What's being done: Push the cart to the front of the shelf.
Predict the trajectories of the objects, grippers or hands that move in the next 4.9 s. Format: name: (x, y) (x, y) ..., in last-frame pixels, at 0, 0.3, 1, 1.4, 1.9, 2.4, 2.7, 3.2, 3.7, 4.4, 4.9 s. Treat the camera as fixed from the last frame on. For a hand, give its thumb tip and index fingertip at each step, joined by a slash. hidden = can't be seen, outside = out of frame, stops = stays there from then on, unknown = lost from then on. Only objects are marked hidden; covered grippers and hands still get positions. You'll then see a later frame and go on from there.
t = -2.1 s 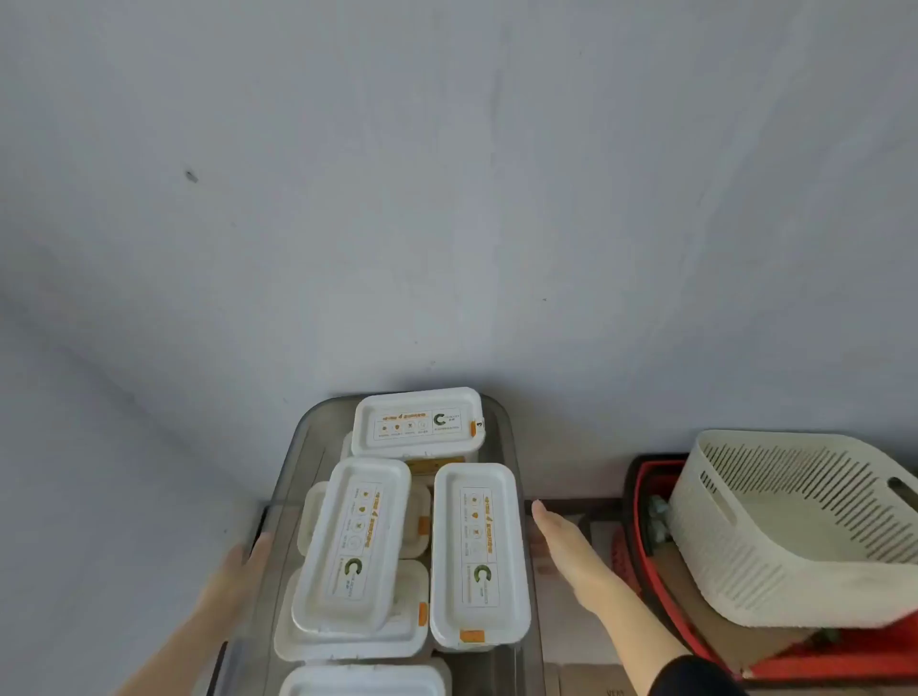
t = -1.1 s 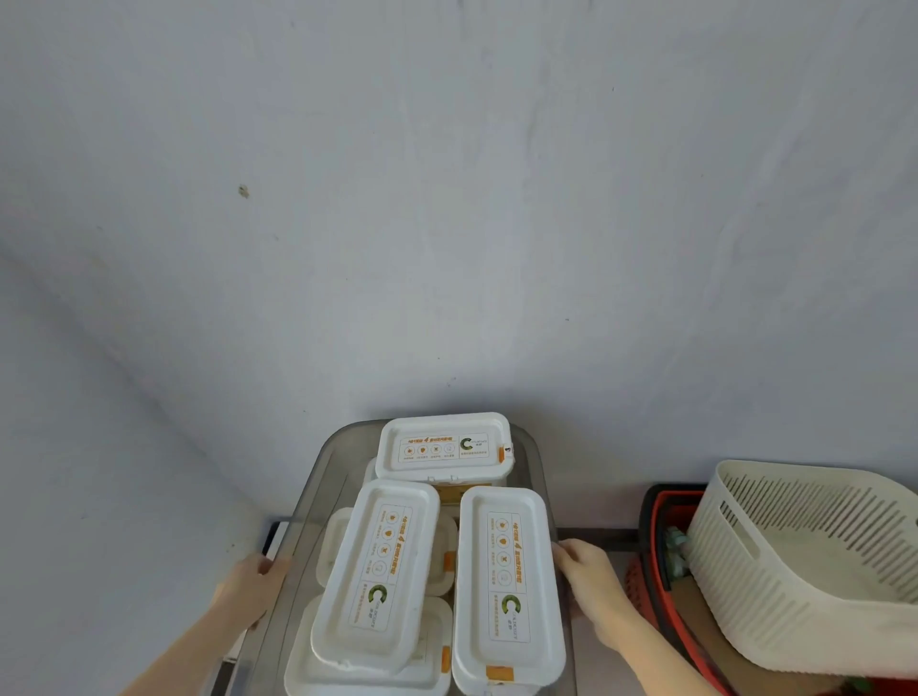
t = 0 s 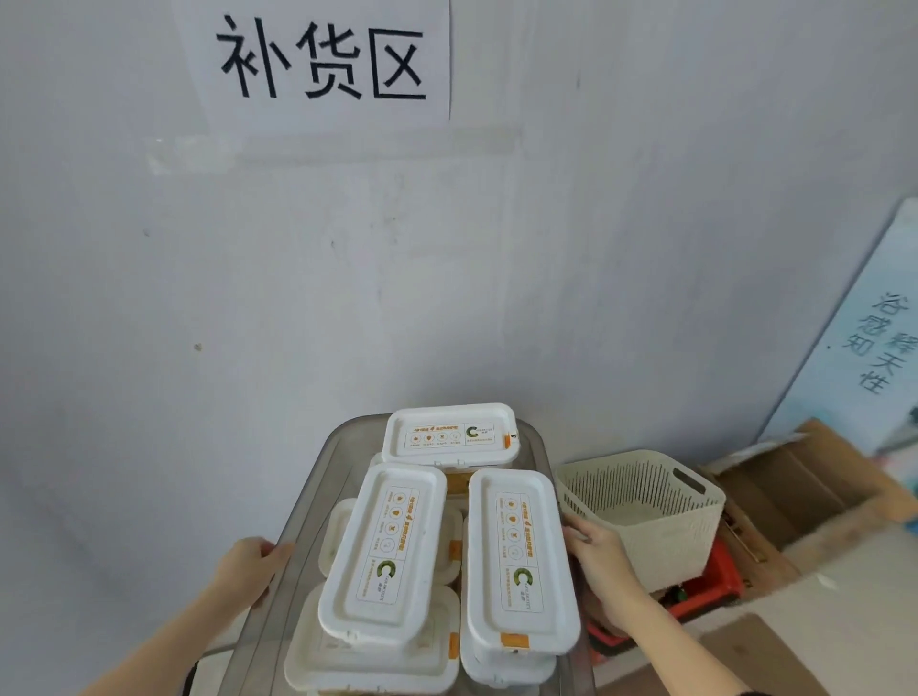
translucent gray plastic bin: (420, 588) (513, 594) (870, 624) outside outside outside outside outside outside outside outside
left hand: (285, 546)/(267, 574) (381, 532)/(365, 554) (681, 528)/(689, 546) (804, 480)/(814, 489) outside outside outside outside outside outside outside
right hand: (554, 529)/(540, 513) (660, 550)/(643, 532) outside outside outside outside outside outside outside outside outside

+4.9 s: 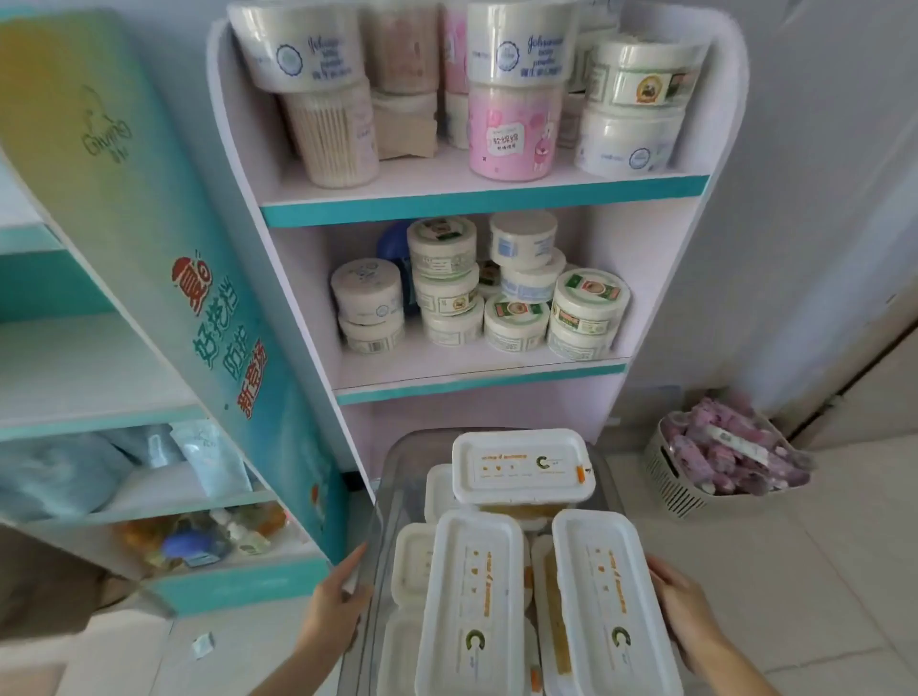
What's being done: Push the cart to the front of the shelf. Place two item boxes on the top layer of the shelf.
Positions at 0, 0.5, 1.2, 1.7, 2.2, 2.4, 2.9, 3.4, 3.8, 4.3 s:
translucent gray plastic bin: (505, 603) (508, 638) (504, 681) (504, 681) (504, 681) (504, 681) (504, 681) (504, 681) (504, 681) hidden
white lidded box with yellow label: (472, 608) (472, 608) (472, 608) (469, 610) (467, 620) (442, 605) (312, 569) (5, 583) outside outside
white lidded box with yellow label: (614, 608) (614, 608) (614, 608) (602, 609) (595, 611) (605, 608) (556, 543) (341, 506) outside outside
left hand: (361, 591)/(361, 546) (362, 604)/(356, 558) (422, 602)/(406, 565) (453, 609)/(437, 593) (441, 595)/(438, 591) (419, 580)/(416, 576) (248, 569)/(249, 564) outside outside outside
right hand: (633, 567)/(616, 556) (628, 573)/(623, 551) (668, 626)/(665, 586) (642, 606)/(636, 619) (643, 615)/(634, 614) (657, 616)/(655, 620) (610, 551)/(598, 545) (373, 506)/(363, 500) outside outside

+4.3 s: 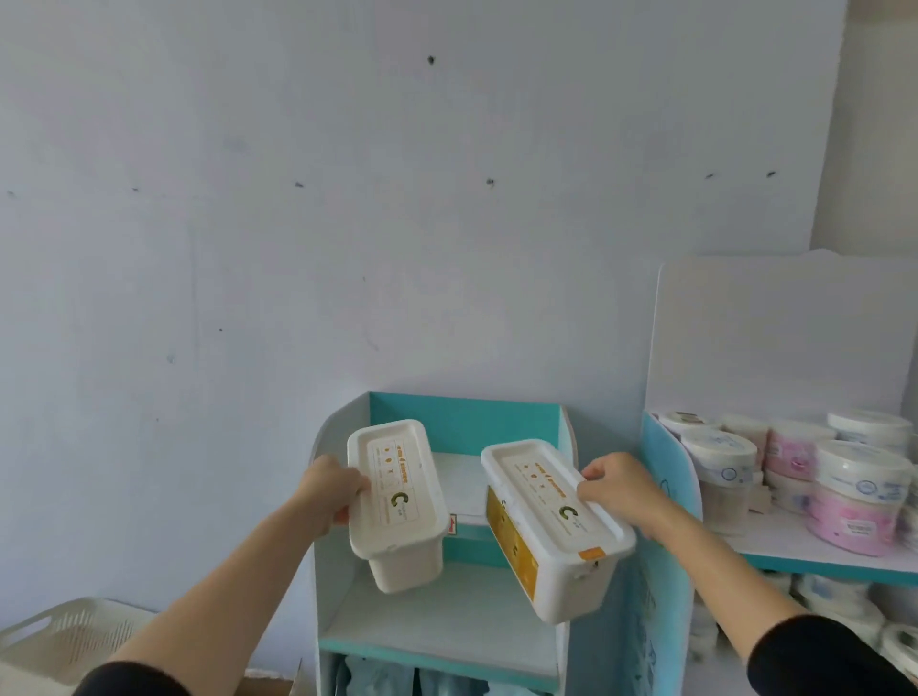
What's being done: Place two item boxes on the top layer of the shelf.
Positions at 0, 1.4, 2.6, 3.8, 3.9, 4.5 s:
white lidded box with yellow label: (397, 499) (399, 450) (415, 430) stops
white lidded box with yellow label: (552, 521) (485, 455) (507, 436) stops
left hand: (359, 485)/(360, 486) (398, 444)/(391, 426) (435, 425)/(426, 421) (447, 491)/(443, 468) (451, 497)/(447, 472) (580, 628)/(559, 591)
right hand: (576, 492)/(572, 493) (473, 427)/(477, 414) (499, 429)/(493, 419) (490, 506)/(504, 472) (496, 513)/(510, 479) (697, 690)/(707, 631)

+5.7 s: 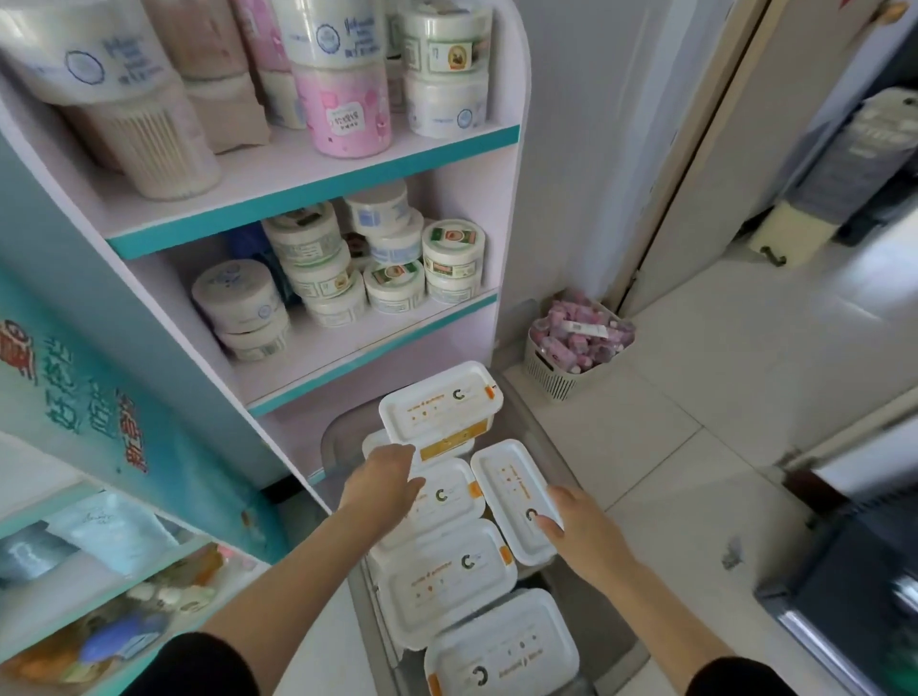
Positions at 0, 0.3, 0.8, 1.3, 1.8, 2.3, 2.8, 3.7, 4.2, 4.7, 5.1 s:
white lidded box with yellow label: (440, 409) (440, 409) (441, 406) (439, 408) (413, 438) (392, 459) (257, 532) hidden hidden outside outside
white lidded box with yellow label: (516, 498) (516, 498) (522, 488) (522, 498) (534, 503) (541, 521) (499, 539) outside outside outside outside
left hand: (424, 471)/(412, 445) (438, 449)/(432, 411) (441, 435)/(448, 413) (434, 435)/(441, 415) (403, 446)/(414, 421) (377, 462)/(383, 434) (248, 538)/(241, 485) unknown
right hand: (536, 507)/(544, 490) (540, 522)/(549, 503) (504, 519)/(517, 507) (499, 494)/(494, 490) (510, 502)/(516, 493) (552, 510)/(559, 507) (506, 514)/(513, 513) outside outside outside outside

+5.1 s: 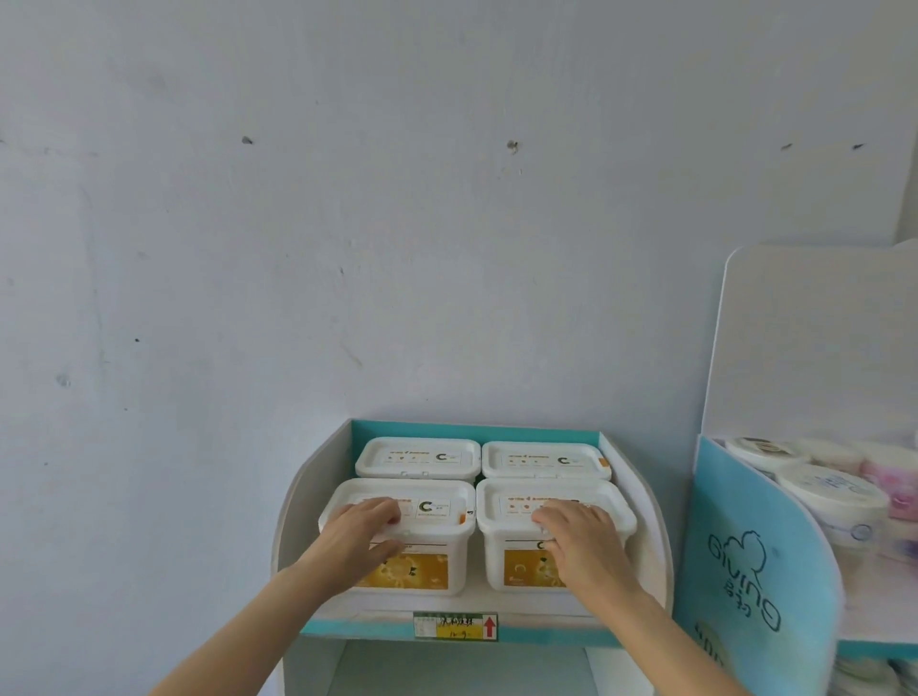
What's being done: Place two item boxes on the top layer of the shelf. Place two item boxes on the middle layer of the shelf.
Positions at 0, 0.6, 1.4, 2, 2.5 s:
left hand: (410, 538)/(407, 523) (438, 582)/(438, 527) outside outside outside
right hand: (540, 532)/(525, 500) (550, 597)/(557, 548) outside outside unknown

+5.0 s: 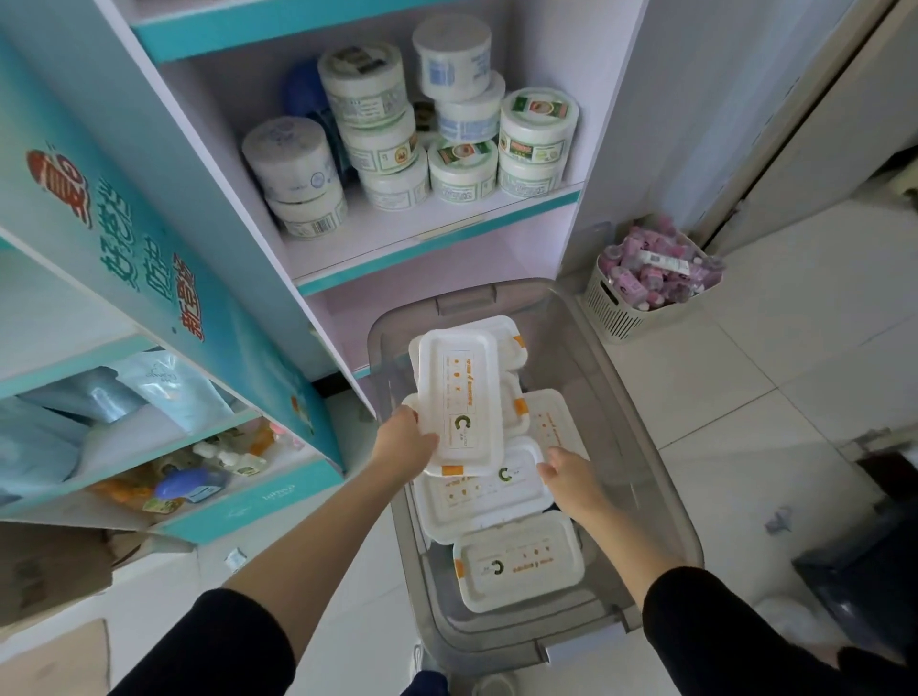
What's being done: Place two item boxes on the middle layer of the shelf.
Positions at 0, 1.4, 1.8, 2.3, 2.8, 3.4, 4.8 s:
white lidded box with yellow label: (460, 402) (296, 365) outside outside outside outside outside
white lidded box with yellow label: (485, 491) (516, 429) (205, 436) hidden outside outside outside
left hand: (433, 431)/(423, 421) (241, 382)/(236, 379) outside outside outside outside outside
right hand: (546, 462)/(546, 478) (618, 356)/(639, 381) (442, 295)/(446, 317) outside outside outside (10, 324)/outside

